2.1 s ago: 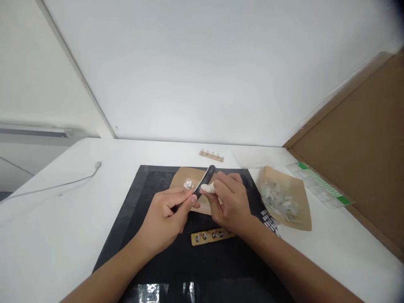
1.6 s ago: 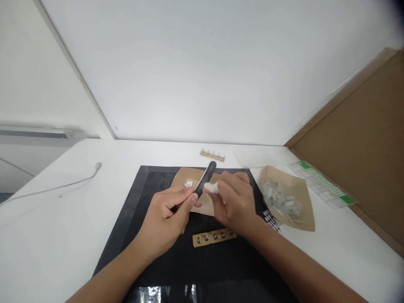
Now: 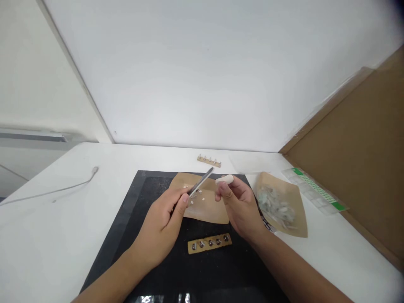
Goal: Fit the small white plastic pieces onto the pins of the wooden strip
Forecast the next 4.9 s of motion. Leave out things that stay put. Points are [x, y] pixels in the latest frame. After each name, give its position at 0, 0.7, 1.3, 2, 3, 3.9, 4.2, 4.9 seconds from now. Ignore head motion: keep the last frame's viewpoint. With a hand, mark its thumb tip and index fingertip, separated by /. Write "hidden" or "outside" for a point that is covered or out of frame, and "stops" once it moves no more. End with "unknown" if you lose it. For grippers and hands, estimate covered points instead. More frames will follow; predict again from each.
black nail file: [199, 183] [197, 192] [196, 190] [197, 193] [197, 190] [198, 188] stops
translucent artificial nail tip: [217, 181] [204, 189] [199, 193] [200, 191] [203, 187] [204, 185] [202, 187] [200, 193]
left hand: [188, 196]/[194, 200] [193, 202]/[203, 191] [192, 201]/[201, 191] [194, 203]/[201, 212] [192, 204]/[200, 193] [191, 203]/[202, 196] [191, 203]/[202, 196] [186, 201]/[195, 187]
right hand: [221, 183]/[218, 186] [208, 189]/[212, 202] [205, 188]/[210, 201] [207, 186]/[213, 200] [207, 189]/[215, 204] [206, 186]/[214, 201] [206, 186]/[214, 201] [205, 191]/[215, 207]

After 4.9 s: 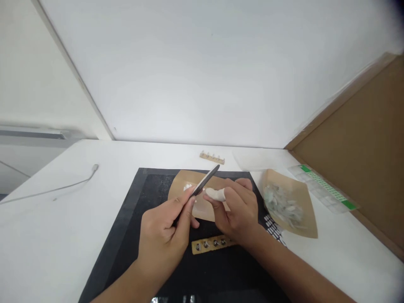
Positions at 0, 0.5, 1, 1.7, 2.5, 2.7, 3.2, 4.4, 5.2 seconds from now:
black nail file: [200, 186] [170, 177] [154, 178] [153, 187] stops
translucent artificial nail tip: [205, 193] [215, 203] [215, 208] [208, 209] [203, 211] [201, 207] [197, 201] [207, 226] [211, 236]
left hand: [190, 202]/[199, 186] [169, 185]/[169, 169] [155, 178]/[156, 173] [203, 209]/[205, 207] [200, 203]/[197, 201] [197, 200]/[195, 199] [193, 197]/[189, 196] [206, 217]/[199, 213] [212, 227]/[204, 219]
right hand: [210, 191]/[221, 208] [222, 202]/[222, 208] [223, 210]/[224, 218] [217, 213]/[219, 222] [214, 209]/[220, 219] [213, 209]/[220, 219] [225, 202]/[221, 197] [218, 280]/[228, 218] [212, 292]/[228, 213]

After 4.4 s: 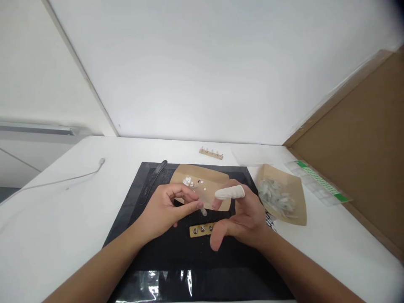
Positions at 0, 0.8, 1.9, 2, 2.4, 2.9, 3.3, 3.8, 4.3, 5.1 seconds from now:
translucent artificial nail tip: [203, 210] [207, 219] [207, 220] [207, 220] [207, 221] [206, 219] [201, 217] [200, 213] [202, 212] [203, 211]
left hand: [203, 203]/[197, 200] [207, 211]/[201, 205] [207, 212]/[200, 207] [207, 212]/[200, 207] [208, 212]/[202, 207] [207, 213]/[201, 208] [202, 210]/[197, 205] [201, 205]/[196, 204] [203, 205]/[198, 203] [203, 207]/[198, 196]
right hand: [210, 248]/[220, 200] [205, 259]/[220, 194] unknown

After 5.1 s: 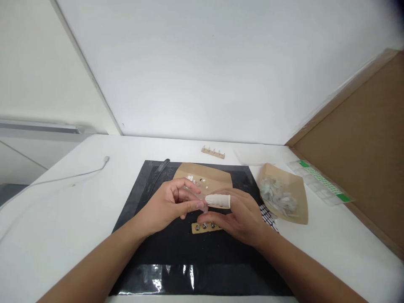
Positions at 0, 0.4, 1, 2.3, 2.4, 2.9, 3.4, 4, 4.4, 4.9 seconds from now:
translucent artificial nail tip: [205, 208] [204, 208] [205, 208] [200, 222] [199, 222] [199, 225] stops
left hand: [205, 204]/[200, 193] [204, 201]/[197, 193] [206, 202]/[198, 196] [192, 193]/[185, 206] [192, 193]/[183, 206] [187, 187]/[186, 197] [191, 190]/[182, 202] stops
right hand: [200, 222]/[207, 201] [200, 221]/[211, 191] [199, 220]/[213, 194] [192, 239]/[205, 211] [191, 242]/[205, 213] [191, 246]/[204, 216] [191, 243]/[204, 213] [192, 244]/[204, 214] [192, 245]/[205, 214] [193, 246]/[204, 217]

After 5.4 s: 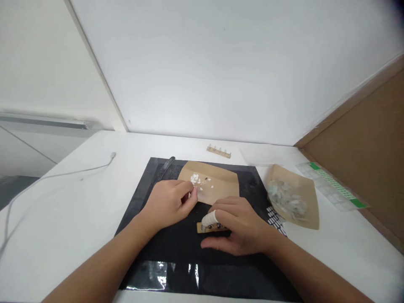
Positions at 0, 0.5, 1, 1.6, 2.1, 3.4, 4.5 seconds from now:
left hand: [195, 189]/[187, 200] [207, 240]/[208, 228] [206, 236]/[208, 227] [203, 236]/[207, 227] [203, 236]/[208, 231] [202, 240]/[206, 233] [202, 236]/[203, 226]
right hand: [203, 246]/[213, 229] [224, 204]/[222, 214] [217, 243]/[204, 210] [217, 235]/[204, 209] [215, 231]/[212, 217] [216, 233]/[216, 219] [212, 238]/[214, 216]

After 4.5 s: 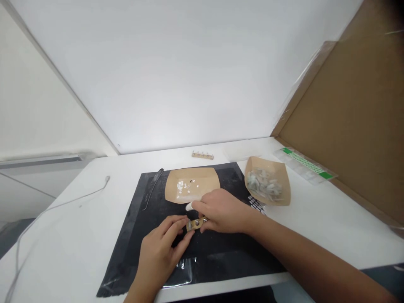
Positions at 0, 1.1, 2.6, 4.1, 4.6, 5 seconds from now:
left hand: [188, 231]/[188, 222] [186, 227]/[191, 226] [187, 229]/[191, 225] [170, 184]/[184, 169] [165, 191]/[161, 169] [167, 193]/[164, 171]
right hand: [199, 232]/[198, 212] [200, 230]/[203, 218] [202, 229]/[205, 216] [265, 171]/[262, 168] [261, 180]/[263, 179] [269, 171]/[278, 176]

